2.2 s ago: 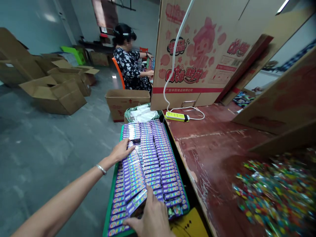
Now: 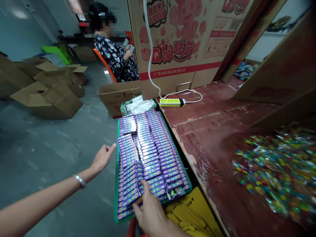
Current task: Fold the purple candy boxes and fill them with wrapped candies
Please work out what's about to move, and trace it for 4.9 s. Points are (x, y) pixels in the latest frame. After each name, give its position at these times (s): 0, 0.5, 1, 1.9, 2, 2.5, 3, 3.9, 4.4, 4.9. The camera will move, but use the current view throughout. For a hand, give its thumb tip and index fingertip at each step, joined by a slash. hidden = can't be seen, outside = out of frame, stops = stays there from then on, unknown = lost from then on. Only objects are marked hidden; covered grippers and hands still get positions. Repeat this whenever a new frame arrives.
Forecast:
left hand: (118, 144)/(115, 151) (142, 166)/(139, 170) (146, 168)/(142, 172) (147, 170)/(143, 175) (147, 170)/(144, 176) (135, 166)/(138, 173) (135, 162)/(132, 162) (121, 144)/(122, 142) (127, 137)/(133, 137) (126, 152)/(135, 149)
right hand: (138, 208)/(142, 181) (138, 211)/(143, 180) (138, 212)/(143, 180) (137, 215)/(143, 180) (138, 216)/(144, 180) (141, 218)/(146, 183) (141, 215)/(144, 185) (154, 210)/(147, 209) (154, 209)/(147, 207) (154, 209)/(148, 206)

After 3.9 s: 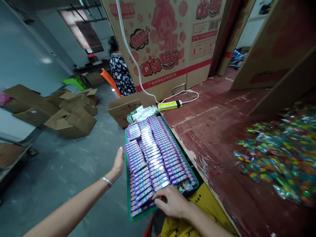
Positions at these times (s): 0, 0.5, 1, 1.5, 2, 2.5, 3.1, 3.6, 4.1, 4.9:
left hand: (127, 148)/(128, 147) (131, 141)/(136, 141) (130, 154)/(139, 151) (144, 161)/(137, 153) (136, 160)/(131, 158) (136, 166)/(136, 173) (141, 201)/(141, 204) (144, 204)/(145, 207) (150, 212)/(157, 201) (151, 213)/(151, 209)
right hand: (158, 202)/(152, 202) (158, 201)/(152, 200) (158, 201)/(153, 200) (158, 201)/(153, 199) (159, 200)/(154, 199) (161, 205)/(156, 203) (172, 220)/(165, 203) (172, 205)/(166, 199) (169, 199)/(163, 195) (173, 202)/(165, 197)

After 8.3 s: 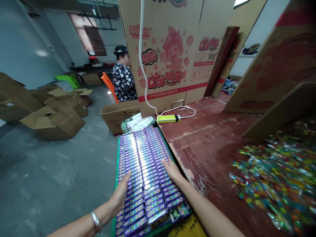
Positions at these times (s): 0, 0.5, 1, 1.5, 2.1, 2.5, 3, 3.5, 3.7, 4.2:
left hand: (132, 170)/(138, 169) (133, 183)/(142, 185) (134, 185)/(142, 187) (143, 226)/(151, 203) (154, 232)/(161, 203) (165, 221)/(172, 194) outside outside outside unknown
right hand: (161, 160)/(164, 157) (170, 176)/(174, 168) (165, 182)/(175, 167) (166, 181)/(172, 165) (165, 181)/(169, 165) (246, 217)/(245, 187) unknown

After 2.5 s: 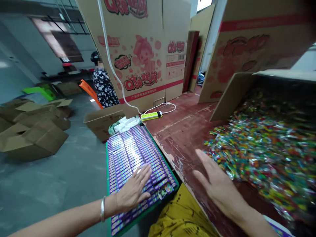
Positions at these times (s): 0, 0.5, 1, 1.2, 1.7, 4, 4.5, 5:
stack of flat purple box blanks: (280, 229) outside outside outside outside outside stops
purple candy box: hidden hidden hidden hidden hidden (252, 198) (241, 200) (239, 206)
left hand: (151, 196)/(155, 174) outside outside/(298, 233) outside outside unknown
right hand: (200, 171)/(200, 152) outside outside outside outside (270, 210)/(258, 200) (246, 196)/(245, 186) (246, 195)/(244, 193)

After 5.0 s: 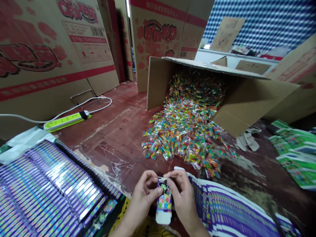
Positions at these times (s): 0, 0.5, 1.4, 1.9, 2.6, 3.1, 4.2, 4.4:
purple candy box: (164, 197) (160, 199) (136, 181) (147, 178) (149, 175) (155, 186) (154, 185) (141, 176)
wrapped colorful candy: hidden hidden (147, 155) (158, 155) hidden hidden hidden hidden
left hand: (164, 188)/(157, 180) (161, 194)/(157, 179) (133, 173)/(127, 170) (150, 186)/(150, 176) (150, 181)/(146, 167) (158, 187)/(153, 173) (155, 185)/(154, 169) (139, 173)/(141, 161)
right hand: (170, 179)/(169, 178) (161, 179)/(165, 183) (149, 159)/(147, 155) (161, 155)/(163, 155) (162, 162)/(158, 161) (162, 175)/(162, 174) (155, 200)/(154, 169) (154, 195)/(158, 158)

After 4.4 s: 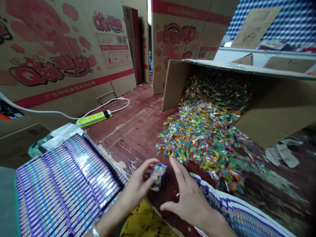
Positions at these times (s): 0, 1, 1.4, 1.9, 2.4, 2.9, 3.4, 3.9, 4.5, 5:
purple candy box: (157, 176) (123, 144) stops
purple candy box: hidden (196, 195) (194, 196) (189, 198) (187, 191) (186, 200) (185, 206) (186, 207) (176, 201) (165, 181)
left hand: (156, 173)/(158, 161) (199, 231)/(190, 181) (203, 221)/(195, 184) (197, 211)/(202, 192) (186, 193)/(190, 191) (186, 202)/(184, 182) (185, 199)/(179, 186) (186, 207)/(181, 183) (176, 196)/(170, 188) (163, 183)/(163, 177)
right hand: (169, 198)/(174, 160) (199, 180)/(199, 177) (201, 183)/(204, 188) (197, 195)/(190, 186) (194, 191)/(193, 186) (192, 191)/(190, 187) (191, 186)/(194, 188) (186, 181)/(192, 190) (186, 178)/(183, 177) (193, 154)/(188, 152)

